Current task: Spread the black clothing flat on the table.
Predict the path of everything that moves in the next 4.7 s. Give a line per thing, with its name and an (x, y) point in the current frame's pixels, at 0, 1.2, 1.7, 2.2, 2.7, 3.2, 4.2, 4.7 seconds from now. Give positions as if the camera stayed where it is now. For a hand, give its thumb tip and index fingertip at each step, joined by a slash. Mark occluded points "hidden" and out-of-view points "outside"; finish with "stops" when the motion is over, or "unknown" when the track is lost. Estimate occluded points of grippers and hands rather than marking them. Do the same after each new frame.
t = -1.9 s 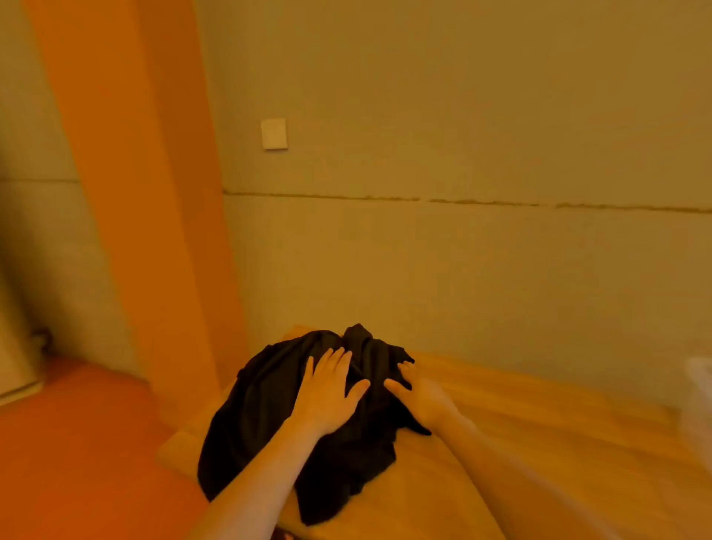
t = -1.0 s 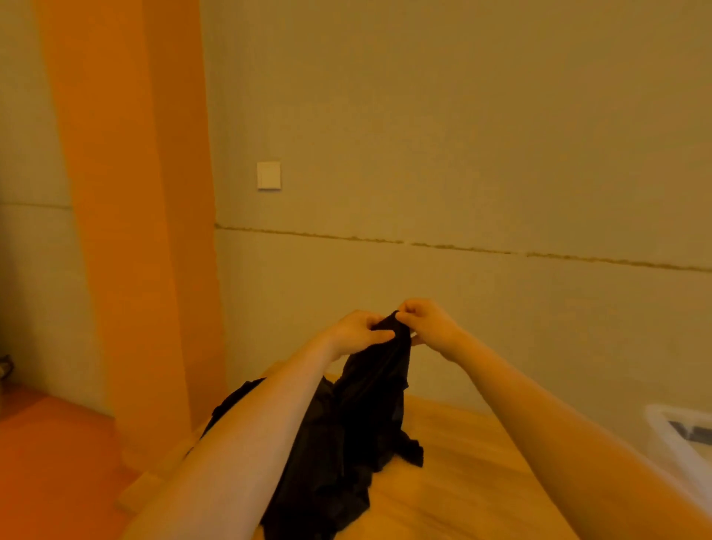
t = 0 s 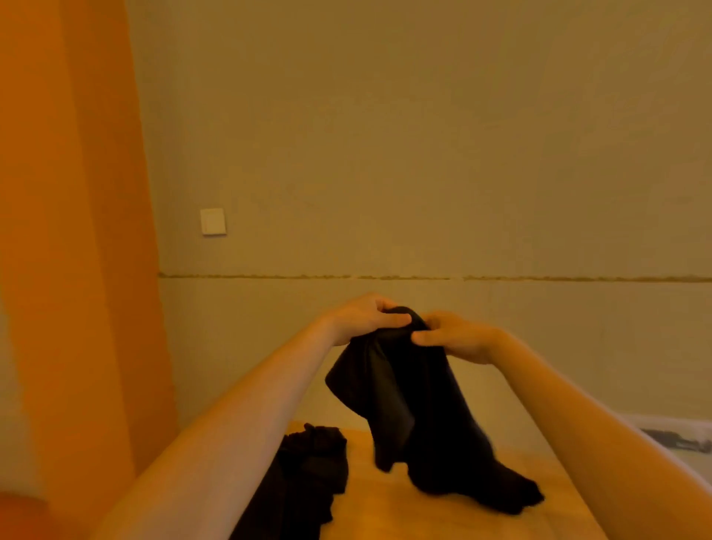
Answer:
thin black T-shirt: (423, 412) (401, 420) (430, 374) (454, 389) (435, 368) (425, 304) (450, 330) (446, 341)
left hand: (412, 319)/(416, 325) (410, 326)/(413, 323) (446, 293)/(455, 300) (411, 295)/(409, 301) (354, 288)/(357, 293) (329, 194)/(324, 204) (325, 222)/(326, 225) (292, 192)/(301, 191)
right hand: (402, 342)/(391, 335) (409, 337)/(397, 331) (467, 302)/(466, 286) (519, 311)/(523, 323) (556, 241)/(545, 248) (569, 175)/(558, 176) (581, 198)/(576, 198) (636, 168)/(623, 173)

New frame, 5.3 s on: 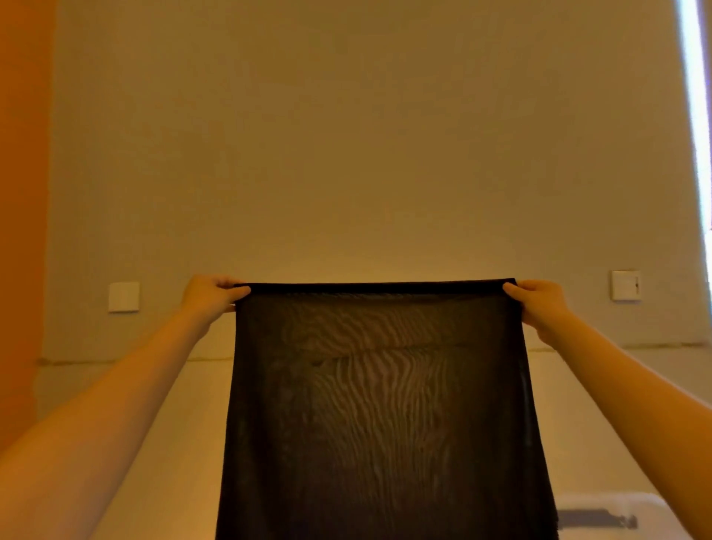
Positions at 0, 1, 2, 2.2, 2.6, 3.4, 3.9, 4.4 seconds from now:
thin black T-shirt: (384, 423) (381, 385) outside outside outside outside outside outside
left hand: (247, 290)/(249, 286) (243, 309)/(252, 309) outside outside outside outside outside outside
right hand: (505, 285)/(503, 287) (515, 298)/(506, 298) outside outside outside outside outside outside

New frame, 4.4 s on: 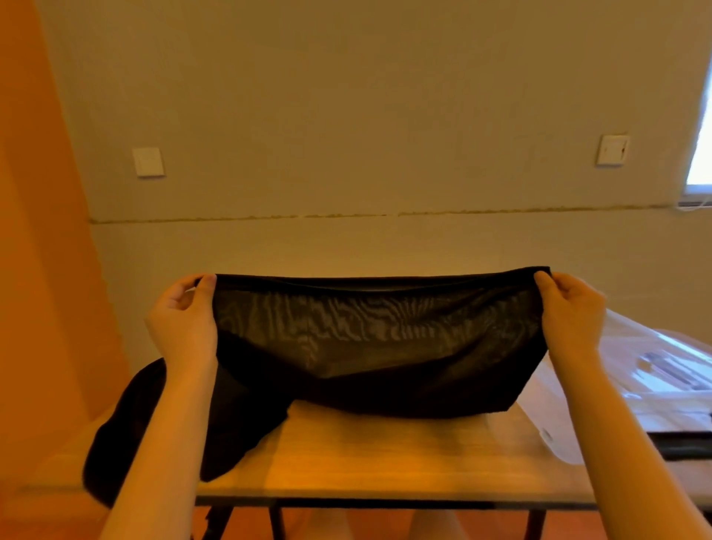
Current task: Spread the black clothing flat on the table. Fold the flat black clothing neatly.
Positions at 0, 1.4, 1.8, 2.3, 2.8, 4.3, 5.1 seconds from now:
thin black T-shirt: (380, 345) (372, 390) (370, 395) (379, 397) (385, 408) (381, 398) (387, 413)
left hand: (207, 270)/(208, 269) (333, 353)/(326, 336) (303, 360)/(298, 344) (330, 354)/(323, 338) (335, 370)/(325, 354) (280, 432)/(267, 421) (288, 491)/(289, 459)
right hand: (540, 269)/(530, 286) (388, 354)/(398, 337) (399, 362)/(408, 352) (402, 361)/(414, 345) (424, 358)/(434, 343) (495, 444)/(492, 423) (503, 487)/(513, 458)

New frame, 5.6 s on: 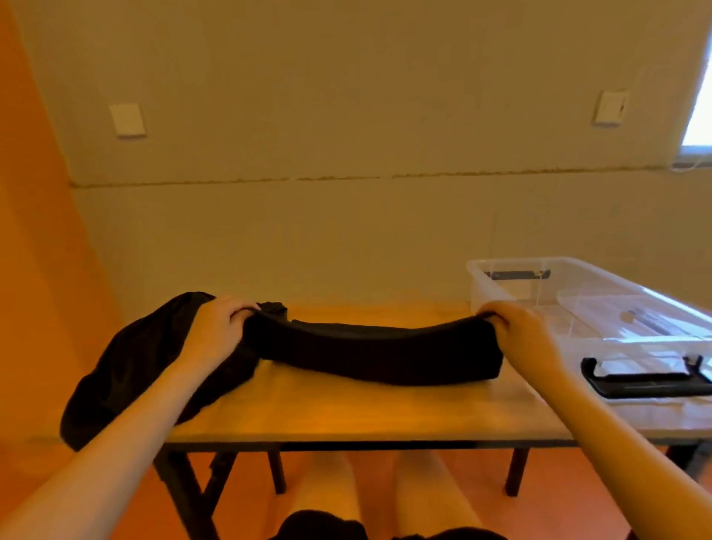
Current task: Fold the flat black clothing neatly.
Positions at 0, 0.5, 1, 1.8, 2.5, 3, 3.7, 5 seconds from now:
thin black T-shirt: (376, 353) (371, 252) (371, 237) (372, 354) (376, 363) (372, 345) (375, 340) (380, 373)
left hand: (246, 308)/(258, 307) (245, 167)/(246, 168) (240, 169)/(244, 174) (287, 279)/(283, 274) (329, 314)/(320, 302) (345, 322)/(339, 304) (337, 366)/(334, 347) (253, 425)/(272, 413)
right hand: (493, 315)/(477, 315) (485, 148)/(481, 153) (494, 162)/(490, 162) (439, 262)/(440, 260) (418, 308)/(429, 298) (363, 311)/(373, 298) (429, 357)/(425, 340) (504, 452)/(481, 418)

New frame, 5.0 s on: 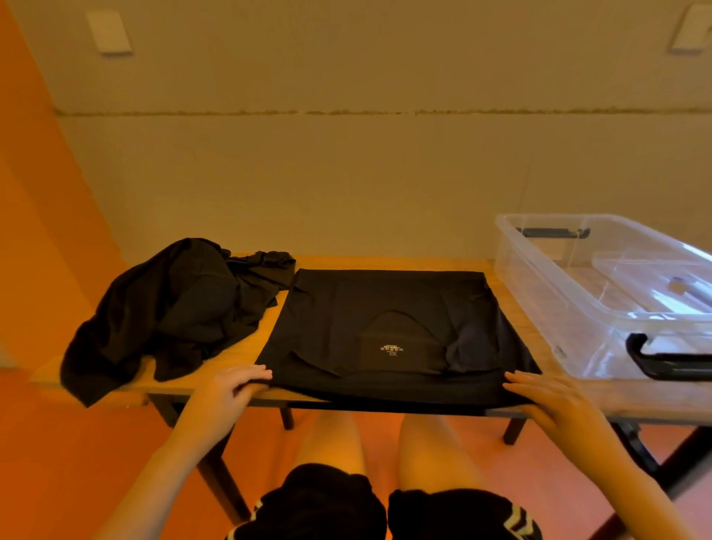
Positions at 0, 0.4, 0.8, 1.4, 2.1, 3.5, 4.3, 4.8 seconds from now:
thin black T-shirt: (395, 337) (390, 330) (391, 332) (390, 321) (396, 323) (390, 317) stops
left hand: (258, 384)/(277, 373) (240, 336)/(248, 332) (248, 290)/(254, 286) (345, 285)/(339, 263) (363, 300)/(358, 279) (317, 280)/(302, 269) (290, 272)/(286, 272) (297, 277)/(289, 276)
right hand: (523, 425)/(502, 389) (539, 364)/(531, 352) (533, 304)/(522, 300) (449, 289)/(455, 271) (461, 297)/(462, 279) (447, 288)/(451, 268) (474, 281)/(473, 283) (486, 275)/(487, 280)

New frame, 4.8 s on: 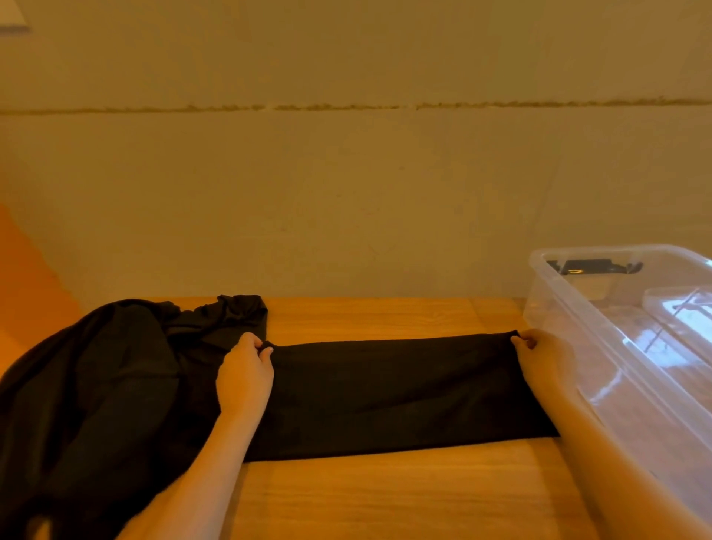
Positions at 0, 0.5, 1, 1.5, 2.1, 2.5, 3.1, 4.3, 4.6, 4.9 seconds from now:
thin black T-shirt: (395, 395) (392, 395) (406, 381) (398, 376) (398, 393) (381, 382) (392, 397) (391, 402) (398, 423) (422, 459)
left hand: (269, 346)/(258, 343) (361, 391)/(343, 353) (348, 350)/(332, 318) (327, 334)/(308, 303) (416, 391)/(390, 348) (483, 461)/(460, 399) (490, 419)/(468, 392) (416, 472)/(380, 403) (435, 532)/(426, 457) outside/(436, 518)
right hand: (517, 337)/(516, 340) (428, 396)/(417, 354) (468, 379)/(462, 343) (470, 373)/(468, 341) (470, 397)/(455, 363) (496, 461)/(470, 421) (531, 516)/(484, 439) (457, 427)/(452, 380) outside/(449, 446) outside/(478, 517)

